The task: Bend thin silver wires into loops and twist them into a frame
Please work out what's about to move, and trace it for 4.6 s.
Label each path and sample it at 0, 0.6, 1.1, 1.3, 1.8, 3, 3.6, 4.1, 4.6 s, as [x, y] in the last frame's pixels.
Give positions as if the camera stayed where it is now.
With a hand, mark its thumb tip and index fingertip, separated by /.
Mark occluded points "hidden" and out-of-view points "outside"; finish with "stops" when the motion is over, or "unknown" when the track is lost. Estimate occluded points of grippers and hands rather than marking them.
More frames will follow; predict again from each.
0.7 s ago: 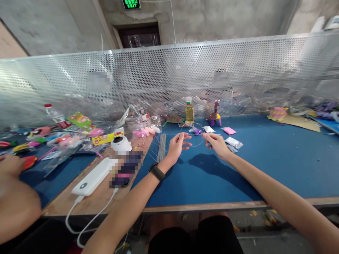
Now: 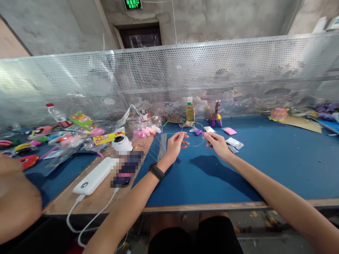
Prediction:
thin silver wire loop with straight stem: [193, 135] [193, 135] [194, 135] [196, 135] [197, 147] [201, 158] stops
left hand: [185, 132]/[187, 134] [184, 131]/[186, 133] [185, 132]/[186, 134] [187, 135]/[189, 136] [181, 137]/[187, 153] [203, 149]/[200, 151] stops
right hand: [204, 134]/[202, 136] [204, 134]/[202, 136] [206, 133]/[203, 136] [208, 131]/[206, 135] [204, 137]/[205, 141] [198, 143]/[198, 147] [199, 139]/[200, 141] [195, 143]/[197, 146] [195, 142]/[197, 146]

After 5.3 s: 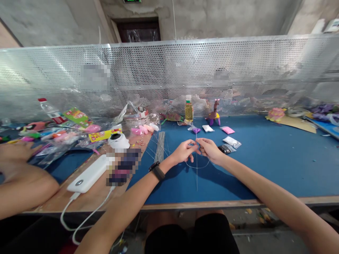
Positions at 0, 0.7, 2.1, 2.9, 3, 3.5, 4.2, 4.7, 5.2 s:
left hand: [201, 145]/[197, 147] [200, 143]/[199, 145] [199, 142]/[193, 140] [198, 142]/[194, 139] [198, 142]/[194, 138] [199, 142]/[195, 138] [194, 144]/[193, 142] [188, 135]/[185, 133] [195, 141]/[194, 140]
right hand: [194, 138]/[198, 144] [195, 138]/[198, 142] [198, 140]/[198, 136] [199, 140]/[194, 136] [199, 138]/[194, 136] [199, 137]/[196, 136] [194, 145]/[194, 146] [193, 146]/[193, 147] [197, 139]/[197, 140]

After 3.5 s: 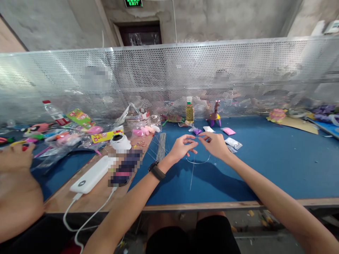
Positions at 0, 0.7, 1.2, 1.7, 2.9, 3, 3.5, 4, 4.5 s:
thin silver wire loop with straight stem: [196, 153] [193, 159] [193, 161] [194, 154] stops
left hand: [199, 143]/[196, 139] [195, 145]/[194, 143] [189, 136]/[186, 134] [196, 142]/[195, 141] [197, 145]/[193, 145] stops
right hand: [200, 138]/[197, 137] [195, 146]/[195, 147] [194, 147]/[194, 148] [198, 140]/[198, 141] [196, 143]/[195, 143] [196, 142]/[195, 143] [196, 142]/[195, 142] [201, 139]/[196, 138] [198, 142]/[194, 138]

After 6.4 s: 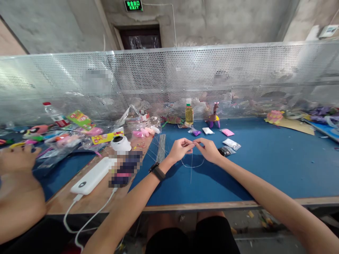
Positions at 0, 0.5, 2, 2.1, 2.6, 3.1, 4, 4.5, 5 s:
left hand: [197, 145]/[192, 145] [196, 145]/[192, 145] [195, 144]/[192, 143] [195, 144]/[193, 143] [194, 145]/[193, 141] [192, 144]/[192, 142] [191, 139]/[190, 144] [194, 142]/[190, 144] [194, 142]/[191, 143]

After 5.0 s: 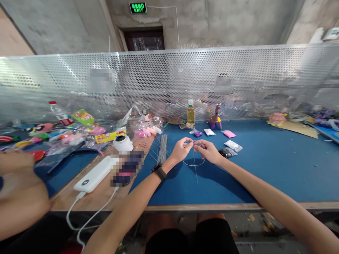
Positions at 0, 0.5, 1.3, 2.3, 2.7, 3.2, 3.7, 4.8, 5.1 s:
left hand: [195, 143]/[193, 144] [196, 144]/[193, 145] [197, 145]/[194, 146] [196, 144]/[192, 147] [197, 147]/[194, 147] [199, 148]/[195, 146] [200, 148]/[197, 145] [199, 148]/[195, 149] [198, 149]/[195, 150]
right hand: [194, 146]/[193, 145] [194, 147]/[193, 146] [194, 149]/[196, 149] [194, 150]/[195, 145] [195, 150]/[196, 148] [197, 146]/[197, 145] [199, 149]/[198, 147] [196, 152]/[197, 147] [197, 153]/[198, 149]

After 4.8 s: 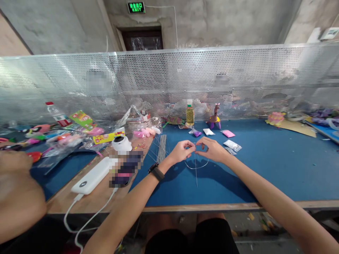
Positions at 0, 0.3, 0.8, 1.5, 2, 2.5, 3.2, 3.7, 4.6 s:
right hand: [196, 153]/[196, 147] [196, 153]/[197, 150] [195, 149]/[196, 146] [193, 139]/[198, 147] [196, 146]/[190, 142] [196, 144]/[191, 145] [195, 144]/[191, 146] [195, 144]/[194, 150] [195, 148]/[193, 149]

